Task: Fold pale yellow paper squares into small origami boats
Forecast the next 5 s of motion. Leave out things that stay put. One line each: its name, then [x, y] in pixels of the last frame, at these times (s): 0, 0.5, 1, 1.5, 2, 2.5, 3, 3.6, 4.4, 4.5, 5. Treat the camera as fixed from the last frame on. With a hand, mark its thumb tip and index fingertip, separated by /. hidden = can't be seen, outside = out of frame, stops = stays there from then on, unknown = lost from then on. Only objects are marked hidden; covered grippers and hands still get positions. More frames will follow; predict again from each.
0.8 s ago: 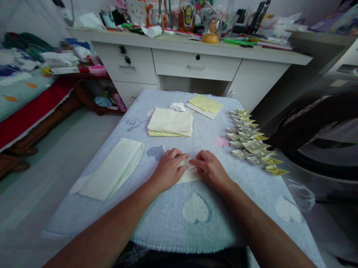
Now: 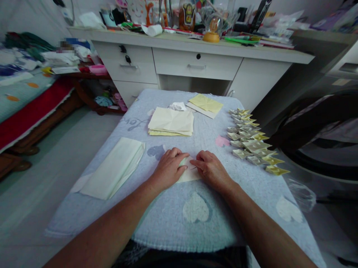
left hand: [186, 166]/[190, 155] [186, 167]/[191, 156] [185, 166]/[191, 155] [189, 165]/[191, 156] [189, 165]/[190, 156] [189, 166]/[190, 155] [189, 166]/[190, 155] [186, 168]/[188, 167] [186, 183]/[189, 169] [186, 183]/[189, 169] [184, 180]/[190, 169]
right hand: [197, 165]/[190, 165] [198, 165]/[190, 165] [201, 175]/[192, 167] [198, 176]/[189, 166] [200, 177]/[190, 166] [208, 184]/[201, 173] [217, 187]/[211, 183] [193, 185]/[190, 168] [195, 180]/[190, 167] [195, 180]/[190, 168] [200, 180]/[190, 168]

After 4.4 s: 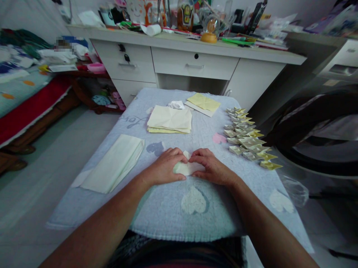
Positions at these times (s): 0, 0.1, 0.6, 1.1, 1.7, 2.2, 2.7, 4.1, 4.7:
right hand: [193, 175]/[188, 163] [193, 175]/[188, 164] [197, 176]/[188, 164] [198, 175]/[188, 163] [201, 175]/[193, 161] [209, 174]/[195, 161] [209, 172]/[196, 161] [206, 172]/[195, 166] [194, 170]/[191, 171]

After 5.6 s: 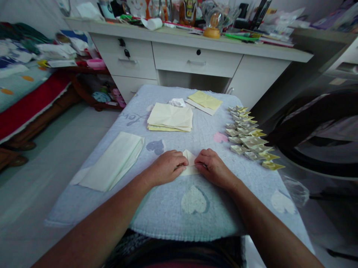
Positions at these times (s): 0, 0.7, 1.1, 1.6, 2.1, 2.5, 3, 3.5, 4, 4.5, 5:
left hand: [186, 167]/[186, 169] [185, 165]/[183, 169] [182, 164]/[178, 168] [182, 167]/[183, 165] [187, 164]/[186, 168] [185, 164]/[182, 166] [181, 163]/[176, 166] [177, 161]/[180, 158] [177, 165]/[188, 166] [181, 165]/[178, 163] [173, 165]/[175, 160]
right hand: [197, 164]/[196, 167] [191, 166]/[191, 167] [195, 162]/[196, 163] [196, 163]/[196, 162] [190, 165]/[189, 167] [192, 162]/[193, 163] [196, 160]/[198, 162] [198, 159]/[200, 160] [200, 158]/[200, 154] [187, 163]/[191, 160] [190, 163]/[195, 154]

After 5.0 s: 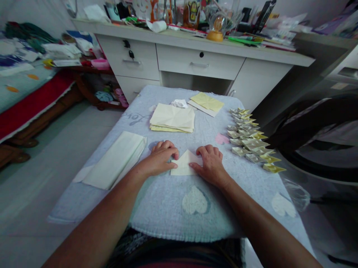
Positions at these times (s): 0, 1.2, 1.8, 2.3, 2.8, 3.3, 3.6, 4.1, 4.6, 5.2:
pale yellow folded origami paper: [187, 165] [188, 164] [190, 157] [195, 148] [195, 153] [190, 156] stops
left hand: [175, 165]/[176, 160] [182, 165]/[180, 158] [185, 158]/[178, 158] [194, 160]/[195, 151] [192, 160]/[185, 137] [178, 162]/[184, 160] [183, 164]/[183, 165] [183, 159]/[181, 162] [179, 164]/[179, 167] [179, 158]/[183, 159]
right hand: [191, 163]/[196, 155] [199, 163]/[200, 159] [209, 149]/[212, 149] [195, 161]/[193, 151] [204, 157]/[202, 157] [203, 161]/[198, 159] [205, 165]/[197, 161] [204, 159]/[203, 160] [209, 164]/[204, 159] [210, 159]/[206, 160]

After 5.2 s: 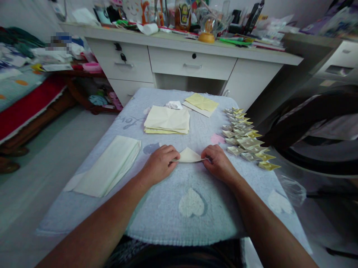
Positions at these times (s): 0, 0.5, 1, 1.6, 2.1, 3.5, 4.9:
left hand: [175, 161]/[179, 161] [171, 168]/[175, 170] [179, 169]/[179, 171] [178, 165]/[171, 171] [177, 168]/[171, 170] [177, 168]/[169, 171] [176, 167]/[189, 167]
right hand: [205, 160]/[202, 161] [205, 164]/[199, 163] [201, 168]/[195, 166] [199, 163]/[201, 165] [199, 162]/[200, 164] [200, 161]/[200, 164] [200, 161]/[203, 163]

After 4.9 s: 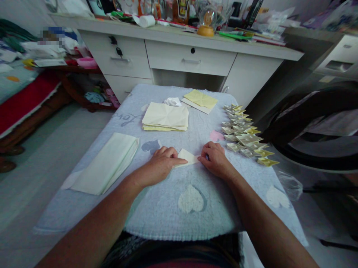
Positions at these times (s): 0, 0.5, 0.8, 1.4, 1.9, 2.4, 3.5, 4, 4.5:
left hand: [175, 164]/[188, 164] [178, 164]/[187, 164] [177, 164]/[187, 164] [175, 163]/[180, 159] [179, 165]/[178, 160] [172, 166]/[172, 157] [168, 167]/[171, 160] [174, 170]/[173, 161] [179, 157]/[177, 145]
right hand: [199, 158]/[202, 160] [203, 155]/[203, 154] [199, 156]/[195, 154] [182, 162]/[188, 161] [181, 162]/[188, 160] [179, 164]/[187, 159] [204, 159]/[202, 150] [187, 167]/[189, 153] [193, 157]/[197, 158]

